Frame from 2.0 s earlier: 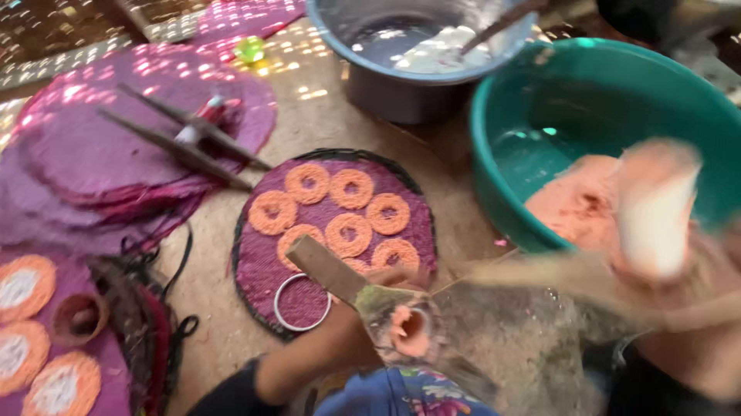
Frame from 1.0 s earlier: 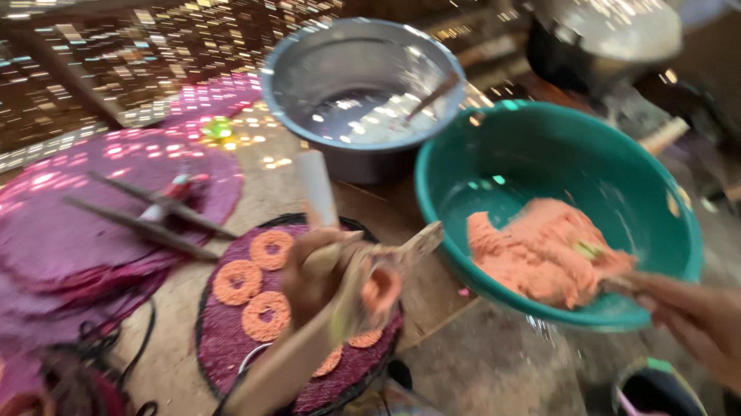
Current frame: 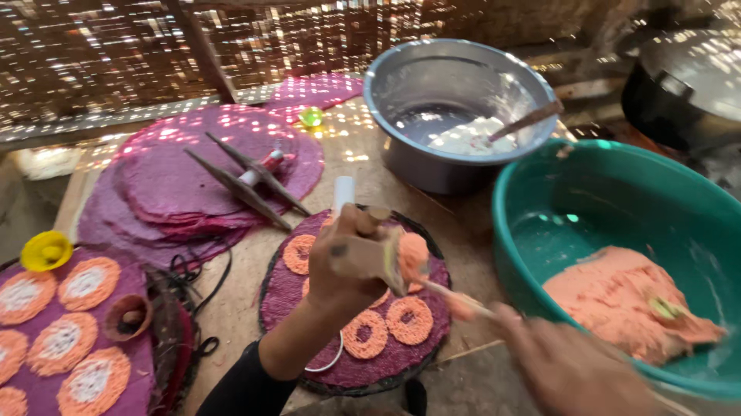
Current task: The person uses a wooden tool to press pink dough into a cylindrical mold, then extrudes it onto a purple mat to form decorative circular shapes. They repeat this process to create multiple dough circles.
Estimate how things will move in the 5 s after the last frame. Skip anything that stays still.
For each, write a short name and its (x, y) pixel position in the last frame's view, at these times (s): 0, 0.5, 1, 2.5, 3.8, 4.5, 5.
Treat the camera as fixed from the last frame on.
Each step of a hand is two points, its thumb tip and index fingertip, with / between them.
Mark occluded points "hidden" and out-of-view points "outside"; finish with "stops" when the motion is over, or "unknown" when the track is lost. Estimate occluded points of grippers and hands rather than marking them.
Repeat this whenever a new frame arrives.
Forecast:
light wooden press barrel with brass nozzle: (388, 260) (375, 244) (365, 240) (300, 403) (302, 331) (309, 325) (302, 341)
light wooden plunger with white piston: (347, 220) (337, 207) (327, 206) (357, 374) (322, 307) (325, 298) (320, 316)
wooden spatula with pink dough: (465, 305) (434, 306) (432, 313) hidden hidden hidden hidden
left hand: (390, 243)/(372, 234) (365, 195)/(398, 205) (347, 206)/(380, 214) outside/(311, 401) (187, 309)/(202, 310) (205, 299)/(218, 305) (194, 313)/(214, 317)
right hand: (532, 352)/(503, 307) (461, 329)/(465, 308) (469, 334)/(470, 311) outside/(361, 336) (380, 291)/(395, 316) (372, 291)/(406, 306) (372, 303)/(413, 325)

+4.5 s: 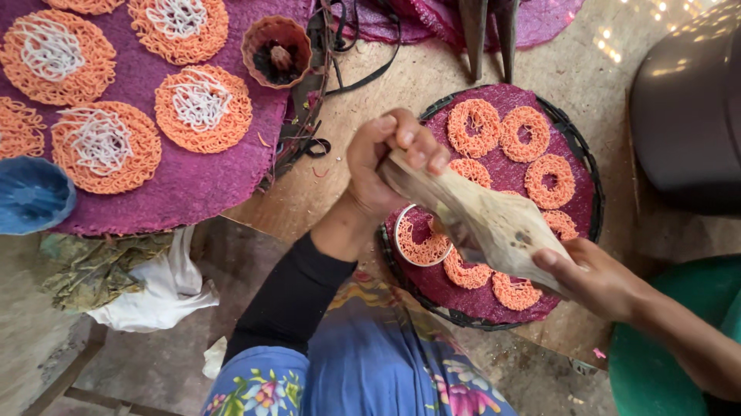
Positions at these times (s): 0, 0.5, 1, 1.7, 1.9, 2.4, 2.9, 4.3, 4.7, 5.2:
light wooden press barrel with brass nozzle: (457, 237) (437, 246) (452, 169) (419, 79) (423, 58) (394, 77) (377, 123) (532, 275) (468, 254) (468, 253)
light wooden plunger with white piston: (504, 229) (480, 242) (526, 205) (495, 65) (499, 47) (467, 70) (451, 120) (603, 316) (512, 261) (516, 262)
small white ring mold: (424, 236) (424, 236) (424, 236) (485, 180) (430, 176) (414, 172) (440, 239) stops
small round woven tray with purple mat: (492, 206) (492, 206) (492, 206) (492, 206) (495, 205) (488, 205) (478, 209) (515, 215) stops
left hand: (385, 118)/(399, 143) (364, 126)/(388, 156) (493, 239)/(502, 185) (494, 118)/(480, 68) (508, 93)/(484, 43) (480, 105)/(455, 59) (466, 156)/(450, 106) (555, 154)/(622, 156) (449, 112)/(448, 147) (434, 135)/(431, 162)
right hand: (535, 251)/(542, 284) (521, 260)/(531, 306) (551, 266)/(504, 233) (479, 214)/(506, 142) (433, 194)/(466, 113) (436, 193)/(430, 159) (554, 269)/(566, 258) (596, 354)/(535, 328) (529, 262)/(502, 301) (535, 268)/(532, 329)

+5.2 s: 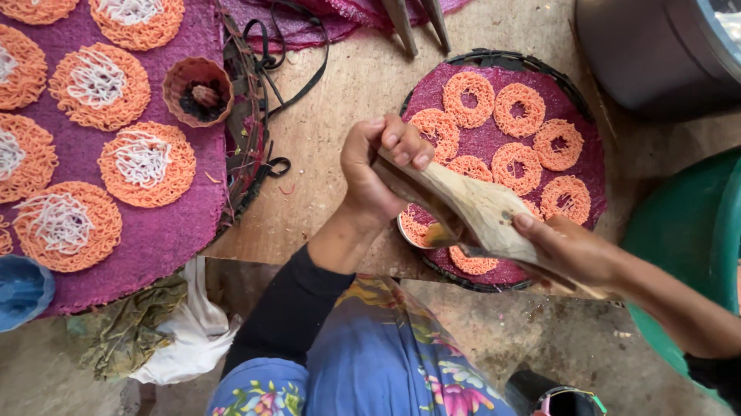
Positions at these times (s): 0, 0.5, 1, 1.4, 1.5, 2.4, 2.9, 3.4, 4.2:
light wooden press barrel with brass nozzle: (446, 220) (412, 202) (427, 226) (509, 316) (501, 342) (565, 336) (589, 256) (609, 188) (669, 199)
light wooden plunger with white piston: (492, 216) (459, 200) (488, 211) (641, 306) (651, 352) (604, 184) (603, 126) (601, 74) (690, 110)
left hand: (376, 118)/(382, 144) (331, 100)/(351, 135) (509, 250)/(531, 204) (550, 281)/(538, 270) (538, 298)/(525, 285) (562, 300)/(573, 282) unknown
right hand: (517, 216)/(532, 275) (488, 211)/(508, 245) (541, 232)/(546, 225) (688, 209)/(736, 171) (669, 280)/outside outside outside outside outside

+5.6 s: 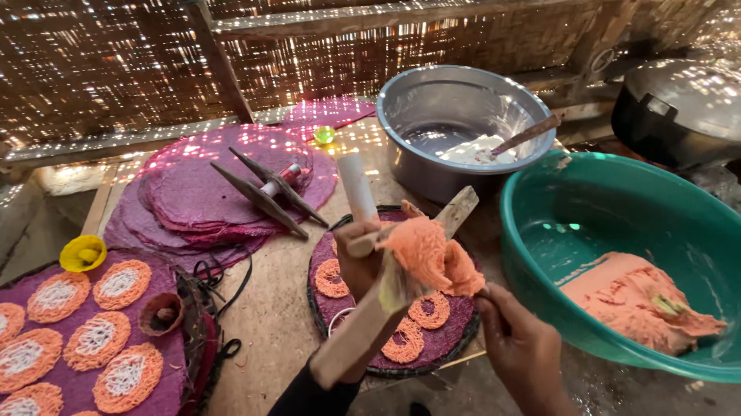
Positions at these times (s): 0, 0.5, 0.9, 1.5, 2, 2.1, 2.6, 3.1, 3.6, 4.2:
light wooden press barrel with brass nozzle: (396, 283) (315, 258) (307, 268) (341, 345) (378, 357) (377, 325) (371, 281) (346, 293) (362, 301) (310, 252)
light wooden plunger with white piston: (367, 235) (349, 217) (384, 340) (459, 330) (397, 331) (404, 301) (401, 259) (370, 277) (382, 282) (342, 227)
wooden spatula with pink dough: (477, 289) (681, 317) (731, 352) hidden hidden hidden hidden hidden hidden hidden
left hand: (469, 254)/(449, 233) (360, 236)/(346, 224) (400, 290)/(390, 271) (366, 350)/(362, 332) (401, 378)/(384, 367) (401, 349)/(382, 336) (271, 222)/(309, 202) (278, 249)/(289, 255) (264, 258)/(303, 238) (338, 268)/(322, 252)
right hand: (485, 307)/(490, 291) (677, 341)/(677, 340) (389, 359)/(387, 341) (468, 362)/(484, 276) (411, 393)/(416, 304) (428, 362)/(419, 294) (493, 282)/(485, 305) (432, 291)/(436, 302) (451, 292)/(454, 317) (367, 353)/(353, 299)

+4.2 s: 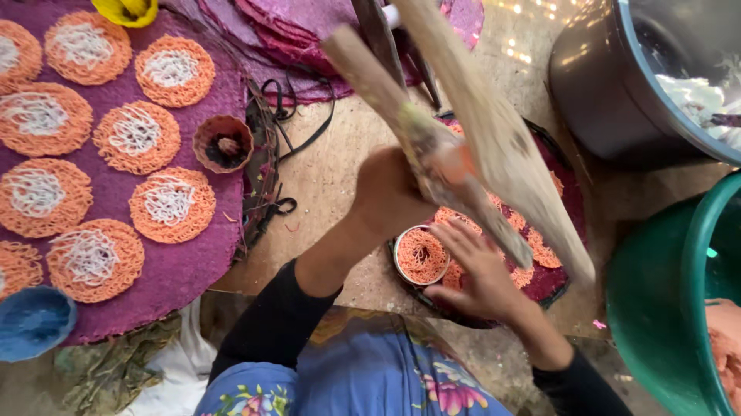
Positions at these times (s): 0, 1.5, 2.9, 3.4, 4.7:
light wooden press barrel with brass nozzle: (434, 156) (354, 69) (338, 65) stops
light wooden plunger with white piston: (504, 150) (369, 24) (340, 29) stops
dark wooden press barrel: (376, 32) outside (428, 254) (478, 271) (477, 213)
dark wooden plunger with white piston: (421, 67) outside (466, 249) (527, 275) (507, 204)
left hand: (457, 194)/(445, 161) (398, 45)/(369, 62) (369, 148)/(391, 177) (411, 144)/(449, 189) (425, 113)/(431, 144)
right hand: (432, 293)/(440, 225) (567, 3)/(544, 1) (507, 285)/(497, 301) (558, 307)/(528, 322) (538, 233)/(530, 267)

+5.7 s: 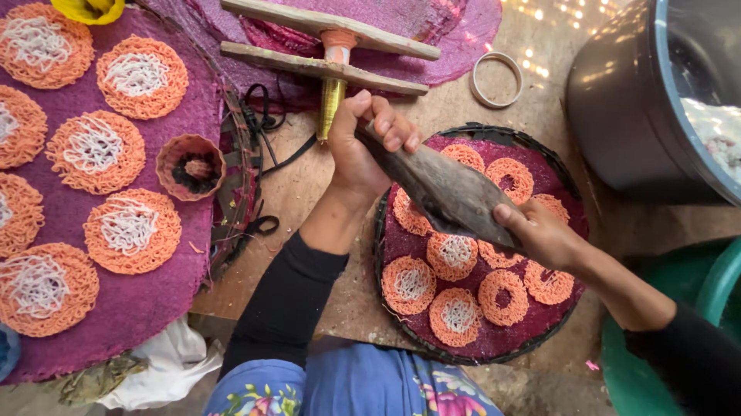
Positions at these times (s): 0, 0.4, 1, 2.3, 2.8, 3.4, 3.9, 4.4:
dark wooden press barrel: (434, 216) (471, 185) (493, 168) (549, 145) (503, 323) outside outside outside
dark wooden plunger with white piston: (461, 194) (501, 160) (514, 144) (546, 143) (594, 366) outside outside (731, 120)
left hand: (362, 97)/(374, 133) (394, 43)/(412, 89) (436, 34)/(440, 64) (582, 180)/(596, 102) (536, 352)/(552, 323) outside outside (696, 212)/outside
right hand: (499, 208)/(506, 240) (540, 187)/(530, 218) (542, 163)/(549, 211) (596, 187)/(589, 207) (620, 270)/(645, 238) outside outside outside

